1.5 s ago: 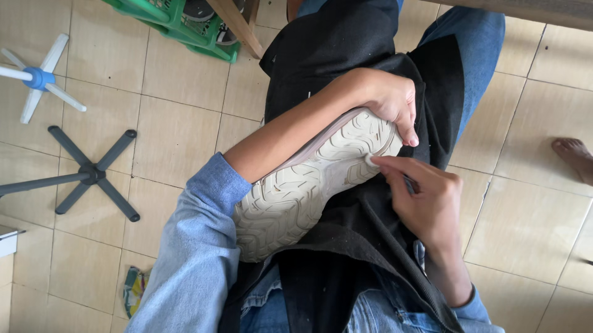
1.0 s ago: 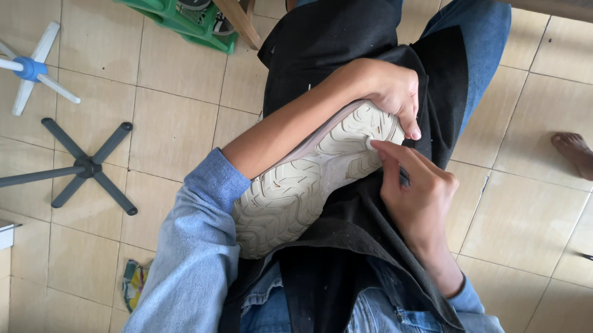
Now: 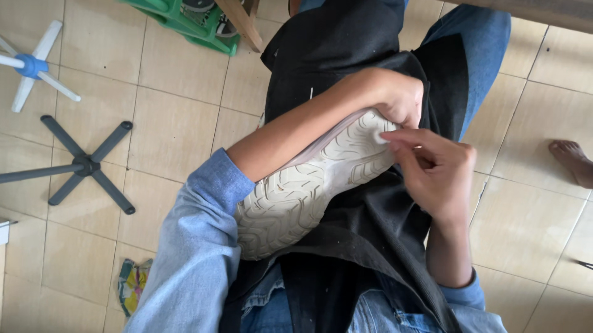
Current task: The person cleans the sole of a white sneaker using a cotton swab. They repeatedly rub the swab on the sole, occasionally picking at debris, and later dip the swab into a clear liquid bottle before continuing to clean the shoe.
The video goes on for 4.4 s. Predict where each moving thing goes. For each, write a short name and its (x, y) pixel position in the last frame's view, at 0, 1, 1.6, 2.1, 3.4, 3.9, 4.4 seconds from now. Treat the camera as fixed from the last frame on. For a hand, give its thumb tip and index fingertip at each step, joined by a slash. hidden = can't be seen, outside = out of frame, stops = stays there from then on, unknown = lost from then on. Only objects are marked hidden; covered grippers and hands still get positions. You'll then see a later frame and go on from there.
small white cotton swab: (380, 137) (373, 140) (390, 152) (375, 153) (378, 153) (376, 143) (376, 150)
right hand: (392, 145)/(385, 140) (392, 150)/(378, 145) (403, 161)/(395, 155) (389, 163)/(379, 158) (388, 161)/(381, 157) (388, 153)/(381, 148) (394, 156)/(381, 158)

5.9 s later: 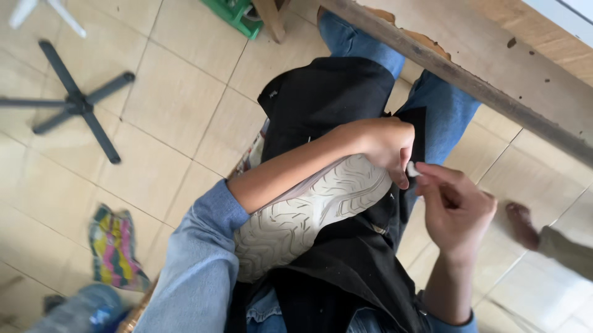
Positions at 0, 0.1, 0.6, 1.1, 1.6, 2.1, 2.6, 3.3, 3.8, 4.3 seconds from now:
white sneaker: (306, 209) (300, 202) (282, 219) (280, 219) (282, 218) (288, 214) stops
small white cotton swab: (412, 169) (411, 168) (347, 218) (321, 216) (332, 215) (334, 209) (327, 204) stops
left hand: (410, 193)/(401, 183) (404, 191)/(398, 184) (402, 226)/(380, 232) (389, 217)/(368, 209) (380, 213)/(373, 201) (388, 214)/(381, 195) (382, 219)/(377, 193) (376, 228)/(371, 198) (382, 227)/(374, 202) (380, 222)/(373, 198)
right hand: (424, 177)/(421, 172) (421, 176)/(418, 174) (364, 228)/(350, 227) (336, 224)/(326, 225) (355, 223)/(342, 224) (349, 217)/(337, 216) (341, 212)/(329, 214) (341, 214)/(330, 217) (342, 219)/(330, 219) (340, 213)/(334, 219)

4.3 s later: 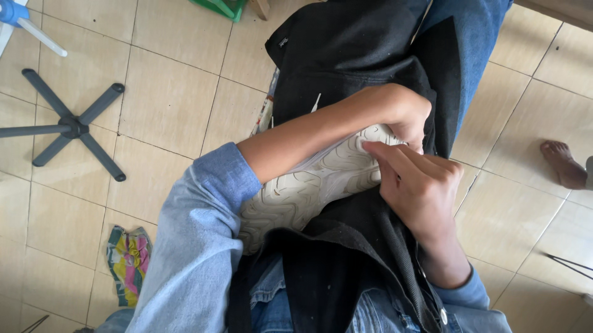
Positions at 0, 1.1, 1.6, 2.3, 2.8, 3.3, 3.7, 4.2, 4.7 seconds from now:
small white cotton swab: (361, 144) (481, 122) (485, 126) (496, 133) (370, 153) (362, 143) (384, 142) (392, 141) (356, 141)
left hand: (420, 163)/(405, 141) (499, 121)/(507, 115) (496, 130)/(490, 121) (521, 117)/(495, 133) (434, 174)/(418, 159) (419, 170)/(407, 151) (412, 156)/(410, 157) (407, 169)/(404, 152) (429, 169)/(408, 151)
right hand: (379, 146)/(373, 155) (494, 124)/(497, 125) (474, 124)/(496, 121) (498, 137)/(503, 135) (397, 157)/(381, 164) (385, 153)/(370, 158) (406, 156)/(390, 151) (418, 151)/(402, 148) (372, 153)/(362, 154)

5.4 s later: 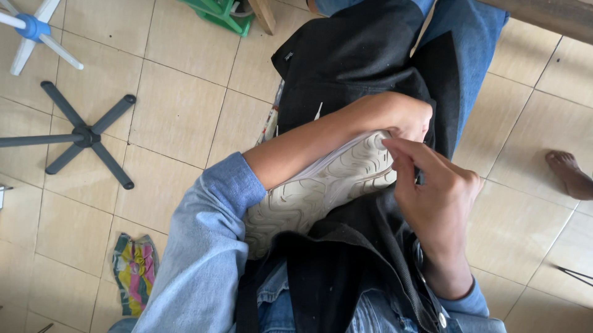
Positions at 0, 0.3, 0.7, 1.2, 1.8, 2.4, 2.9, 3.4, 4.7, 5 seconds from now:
small white cotton swab: (381, 142) (368, 145) (369, 153) (368, 152) (370, 152) (381, 157) (391, 165) (384, 159) (382, 156) (386, 170)
left hand: (424, 166)/(410, 154) (428, 169)/(412, 155) (429, 173)/(411, 156) (424, 169)/(412, 153) (413, 158)/(409, 156) (408, 161)/(401, 155) (415, 164)/(408, 160) (411, 165)/(399, 155) (418, 156)/(410, 160) (422, 169)/(409, 159)
right hand: (396, 149)/(387, 154) (381, 153)/(373, 156) (390, 162)/(377, 165) (387, 160)/(378, 162) (398, 150)/(380, 160) (402, 156)/(391, 162) (406, 168)/(399, 170) (407, 158)/(393, 164) (399, 158)/(389, 158) (404, 176)/(394, 178)

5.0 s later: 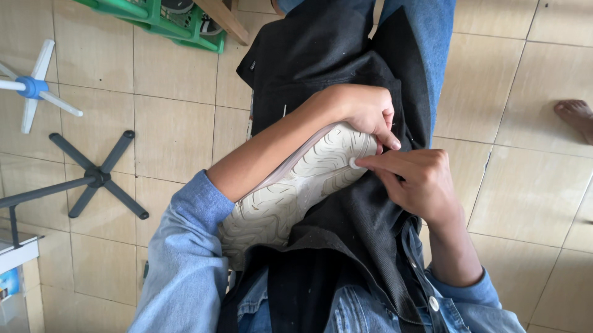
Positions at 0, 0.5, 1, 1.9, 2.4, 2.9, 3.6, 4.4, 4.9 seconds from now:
small white cotton swab: (354, 163) (359, 162) (353, 147) (330, 131) (382, 121) (349, 140) (332, 131) (352, 141) (325, 130)
left hand: (396, 153)/(383, 146) (398, 155)/(384, 147) (397, 148)/(388, 146) (387, 135)/(382, 140) (402, 152)/(384, 151) (393, 140)/(385, 144) (387, 133)/(377, 136) (402, 144)/(382, 140) (409, 129)/(388, 142)
right hand: (373, 165)/(362, 169) (376, 165)/(365, 167) (369, 151)/(359, 154) (348, 138)/(337, 140) (396, 124)/(390, 124) (364, 144)/(356, 143) (353, 137)/(337, 139) (371, 148)/(358, 154) (347, 143)/(336, 141)

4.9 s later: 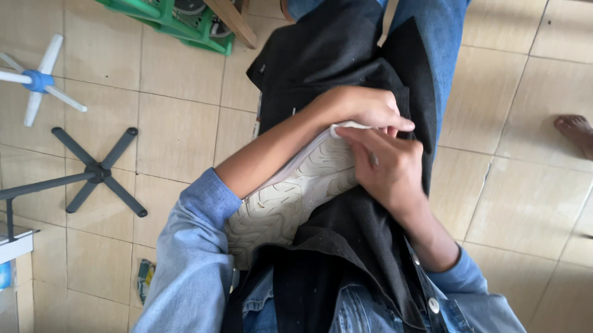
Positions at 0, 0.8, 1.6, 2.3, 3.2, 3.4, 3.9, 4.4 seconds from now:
white sneaker: (296, 187) (295, 190) (295, 187) (283, 194) stops
small white cotton swab: (335, 130) (364, 152) (361, 139) (343, 168) (342, 141) (351, 147) (350, 164) (347, 174)
left hand: (417, 133)/(395, 146) (400, 137)/(382, 165) (392, 135)/(378, 152) (384, 134)/(366, 179) (406, 141)/(381, 183) (394, 131)/(369, 183) (391, 133)/(368, 180) (387, 134)/(370, 180)
right hand: (357, 144)/(345, 142) (386, 163)/(370, 165) (376, 145)/(365, 147) (358, 173)/(350, 174) (359, 143)/(351, 143) (364, 148)/(355, 147) (365, 162)/(355, 164) (359, 173)/(351, 177)

